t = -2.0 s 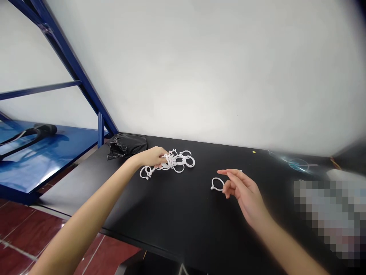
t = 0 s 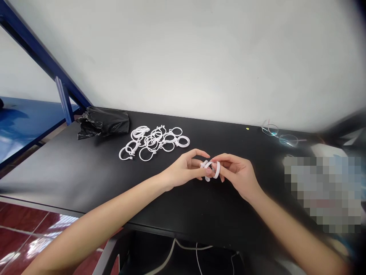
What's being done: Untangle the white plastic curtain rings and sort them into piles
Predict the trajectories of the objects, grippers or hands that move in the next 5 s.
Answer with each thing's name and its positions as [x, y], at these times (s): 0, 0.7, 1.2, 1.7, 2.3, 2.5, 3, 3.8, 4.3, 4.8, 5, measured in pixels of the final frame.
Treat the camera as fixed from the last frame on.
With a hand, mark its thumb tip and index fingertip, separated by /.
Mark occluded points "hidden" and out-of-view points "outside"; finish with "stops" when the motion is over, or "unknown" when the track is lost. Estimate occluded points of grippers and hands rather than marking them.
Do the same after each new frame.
small bunch of white curtain rings: [212, 170] [201, 165] [207, 169] [210, 171] [206, 180] [211, 183] [212, 170] [206, 176] [223, 155] [178, 138] hidden
left hand: [214, 170]/[210, 159] [206, 155]/[208, 154] [197, 143]/[214, 155] [201, 148]/[221, 161] [205, 152]/[225, 168] [213, 177]/[223, 164] [208, 171]/[215, 171] [202, 171]/[205, 179] [197, 170]/[198, 156] [134, 130]/[137, 125] [141, 126]/[144, 123]
right hand: [213, 165]/[211, 162] [219, 173]/[213, 167] [207, 179]/[204, 162] [217, 167]/[216, 159] [209, 183]/[206, 174] [209, 186]/[217, 183] [211, 177]/[212, 186] [209, 178]/[214, 200] [224, 156]/[218, 171] [175, 136]/[174, 138] [177, 139]/[180, 133]

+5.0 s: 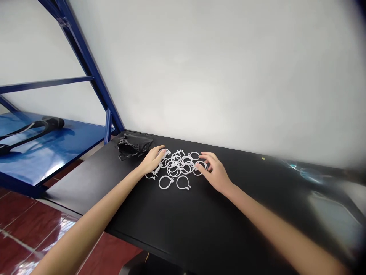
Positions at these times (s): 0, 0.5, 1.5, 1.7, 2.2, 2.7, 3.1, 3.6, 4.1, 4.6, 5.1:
pile of white curtain rings: [178, 165] [181, 168] [229, 194] [228, 189] [233, 182] stops
white curtain ring: hidden hidden hidden hidden [235, 178] [236, 174] [239, 174] [241, 172] [229, 179] [228, 181] [233, 193]
left hand: [164, 150]/[166, 147] [182, 151]/[184, 151] [219, 163]/[218, 165] [215, 180]/[212, 171] [215, 182]/[216, 172] [223, 191]/[223, 184] [223, 192]/[223, 190] [223, 198]/[225, 198] [230, 202]/[228, 171] [227, 193]/[232, 182] [235, 204]/[229, 202]
right hand: [196, 165]/[197, 159] [181, 182]/[185, 156] [246, 177]/[243, 179] [233, 187]/[235, 187] [237, 184]/[239, 184] [238, 183]/[238, 179] [237, 184]/[241, 184] [241, 178]/[241, 178] [230, 187]/[227, 189] [230, 195]/[233, 200] [234, 204]/[231, 195]

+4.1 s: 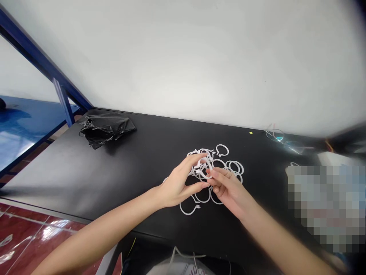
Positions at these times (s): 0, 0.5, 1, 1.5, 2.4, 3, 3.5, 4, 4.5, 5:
white curtain ring: [205, 168] [203, 172] [206, 186] [155, 141] [151, 146] stops
white curtain ring: [188, 205] [188, 205] [188, 205] [187, 204] [202, 173] [201, 187] [167, 164] [142, 146] stops
white curtain ring: [169, 185] [169, 185] [169, 185] [169, 185] [169, 185] [169, 185] [169, 185] [169, 185] [187, 186] [205, 187]
left hand: [208, 186]/[208, 154] [204, 178]/[212, 165] [211, 193]/[208, 184] [160, 140]/[154, 137] [200, 164]/[203, 167] [198, 182]/[198, 190] [161, 141]/[157, 139] [177, 176]/[172, 170] [185, 178]/[181, 180] [208, 188]/[207, 188]
right hand: [210, 169]/[207, 170] [208, 179]/[212, 183] [212, 186]/[208, 181] [187, 207]/[187, 198] [208, 181]/[209, 176] [202, 192]/[199, 196] [205, 186]/[202, 176] [204, 183]/[197, 184] [199, 191]/[199, 175] [209, 189]/[205, 186]

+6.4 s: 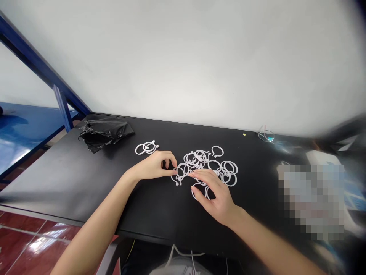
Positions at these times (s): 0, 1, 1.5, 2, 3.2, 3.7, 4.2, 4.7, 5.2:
white curtain ring: [177, 175] [193, 178] [192, 175] [181, 161] [196, 178] [196, 177] [151, 146] [144, 157] [144, 157]
white curtain ring: hidden hidden hidden hidden [177, 166] [177, 166] [177, 166] [178, 170] [190, 183]
left hand: [178, 173]/[176, 169] [189, 177]/[201, 172] [193, 171]/[201, 172] [177, 153]/[180, 154] [197, 176]/[197, 179] [196, 175]/[195, 177] [156, 144]/[154, 144] [178, 165]/[178, 166] [195, 178]/[196, 182]
right hand: [196, 188]/[190, 177] [199, 182]/[197, 175] [201, 179]/[196, 170] [202, 176]/[198, 175] [197, 185]/[195, 184] [197, 185]/[196, 179] [202, 177]/[200, 173] [203, 177]/[200, 176] [199, 182]/[195, 181]

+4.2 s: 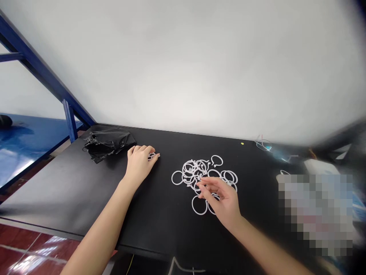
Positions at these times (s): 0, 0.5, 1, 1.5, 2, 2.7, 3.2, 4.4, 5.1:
white curtain ring: [152, 156] [146, 167] stops
white curtain ring: [177, 178] [178, 181] [190, 193] [197, 190] [150, 152] [147, 157] [147, 157] hidden hidden
white curtain ring: hidden hidden hidden hidden hidden [189, 169] [192, 169] [149, 157] [148, 159]
white curtain ring: [200, 205] [200, 205] [200, 205] [200, 205] [200, 205] [200, 205] [200, 205] [200, 210] [182, 211]
left hand: [157, 154]/[155, 154] [179, 174]/[179, 176] [195, 189]/[196, 192] [196, 190]/[193, 202] [157, 148]/[152, 153] [186, 171]/[187, 169] [190, 174]/[195, 173] [158, 156]/[152, 155] [182, 168]/[181, 172]
right hand: [202, 188]/[200, 183] [202, 187]/[200, 186] [199, 192]/[195, 191] [199, 195]/[196, 200] [203, 189]/[200, 182] [201, 193]/[197, 191] [201, 186]/[201, 175] [192, 213]/[193, 205] [190, 215]/[184, 220]

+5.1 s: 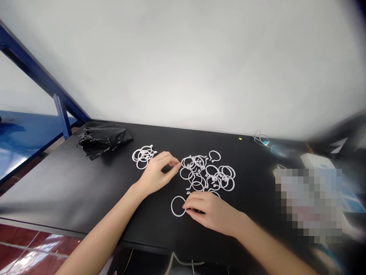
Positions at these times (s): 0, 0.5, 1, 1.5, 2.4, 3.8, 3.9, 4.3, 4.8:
white curtain ring: [179, 206] [180, 233] [185, 210] [196, 178] [192, 188] [142, 162] stops
white curtain ring: [214, 156] [214, 156] [214, 156] [214, 156] [214, 156] [214, 156] [214, 156] [218, 156] [197, 163]
left hand: [179, 164]/[178, 167] [188, 176]/[186, 180] [187, 175]/[185, 179] [192, 183]/[194, 183] [197, 192]/[193, 189] [167, 157]/[166, 159] [189, 169]/[189, 170] [198, 180]/[198, 184] [198, 166]/[198, 174]
right hand: [187, 210]/[182, 215] [182, 237]/[180, 219] [189, 200]/[181, 198] [197, 181]/[198, 180] [194, 195]/[192, 193] [223, 160]/[216, 157] [224, 162]/[214, 158] [224, 162]/[216, 154] [208, 181]/[195, 165]

